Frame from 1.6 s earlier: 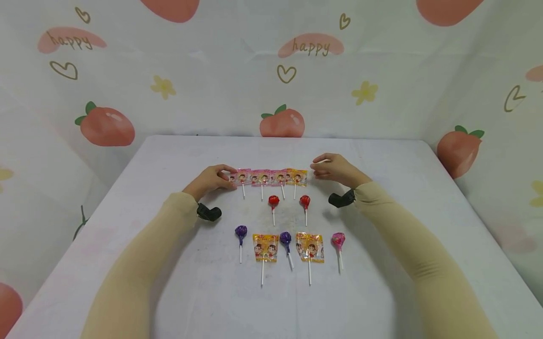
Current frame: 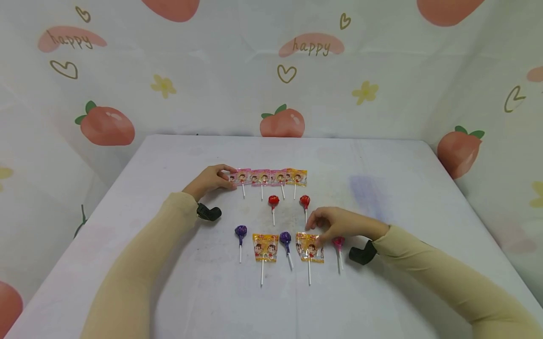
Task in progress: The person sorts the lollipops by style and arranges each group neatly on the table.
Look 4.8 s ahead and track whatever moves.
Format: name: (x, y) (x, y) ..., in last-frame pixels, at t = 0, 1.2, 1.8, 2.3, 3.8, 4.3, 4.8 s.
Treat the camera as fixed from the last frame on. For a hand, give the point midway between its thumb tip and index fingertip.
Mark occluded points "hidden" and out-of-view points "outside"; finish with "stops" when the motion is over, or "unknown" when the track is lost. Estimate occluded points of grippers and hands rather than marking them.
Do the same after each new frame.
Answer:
lollipop in flat orange packet: (310, 247) (309, 244) (309, 231) (314, 210) (319, 176) stops
right hand: (309, 240) (311, 240) (312, 226) (315, 207) (321, 168) (322, 173) (322, 174)

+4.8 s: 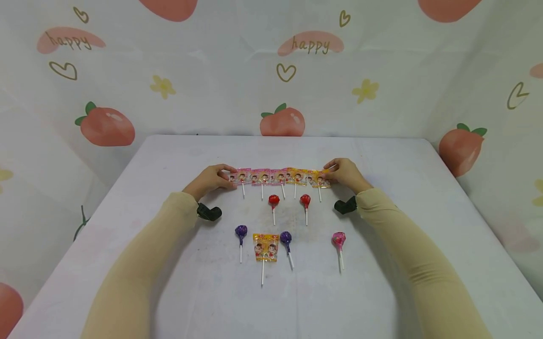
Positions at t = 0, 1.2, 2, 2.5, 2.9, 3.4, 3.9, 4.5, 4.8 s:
right hand: (322, 173) (322, 174) (313, 153) (272, 215) (269, 236) (266, 244) (266, 245) (267, 244) (269, 241)

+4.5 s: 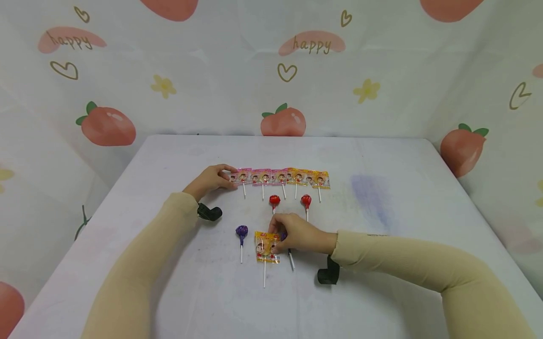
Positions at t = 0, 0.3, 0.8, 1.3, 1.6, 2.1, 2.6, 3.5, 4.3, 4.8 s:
lollipop in flat orange packet: (267, 247) (267, 244) (263, 233) (262, 231) (268, 218) (305, 177) (338, 159) (341, 176) stops
right hand: (268, 244) (269, 241) (264, 228) (262, 225) (270, 213) (307, 169) (343, 151) (344, 169) (339, 176) (340, 176)

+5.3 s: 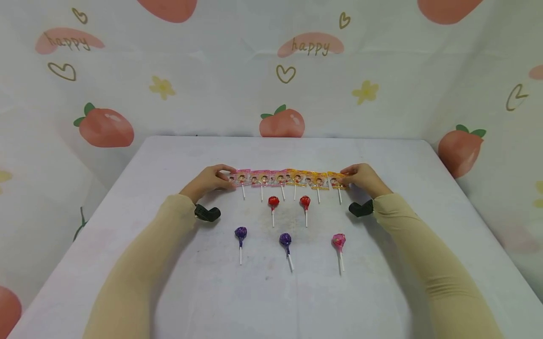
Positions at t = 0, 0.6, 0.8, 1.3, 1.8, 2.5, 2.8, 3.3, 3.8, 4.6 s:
purple round lollipop: (241, 234) (241, 234) (241, 234) (241, 235) (247, 233) (263, 233) stops
left hand: (232, 179) (241, 183) (246, 201) (244, 228) (249, 236) (264, 236) stops
right hand: (338, 177) (338, 178) (339, 178) (338, 177) (338, 177) (339, 178) (338, 177) (334, 165) (284, 214) (275, 240)

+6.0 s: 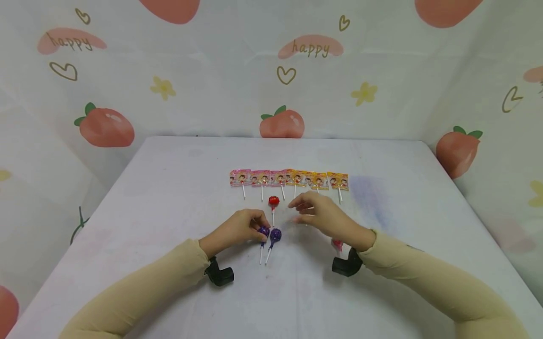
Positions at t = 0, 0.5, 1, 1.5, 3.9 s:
pink round lollipop: (337, 244) (337, 244) (337, 244) (339, 242) (285, 236)
right hand: (290, 216) (327, 201) (332, 232) (334, 242) (280, 241)

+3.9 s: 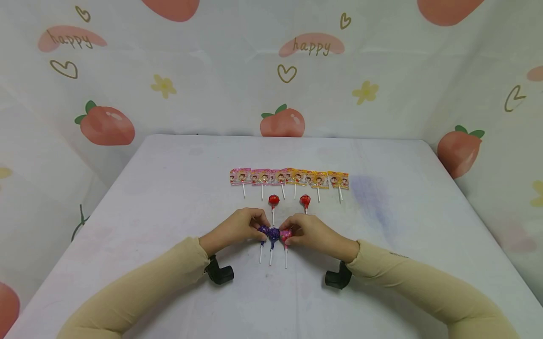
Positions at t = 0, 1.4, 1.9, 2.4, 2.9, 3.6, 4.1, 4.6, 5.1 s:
red round lollipop: (305, 201) (305, 201) (305, 201) (305, 201) (305, 200) (310, 199) (305, 222) (300, 234) (298, 234)
right hand: (280, 240) (280, 239) (288, 214) (299, 196) (298, 202) (304, 200) (299, 224) (293, 237) (291, 236)

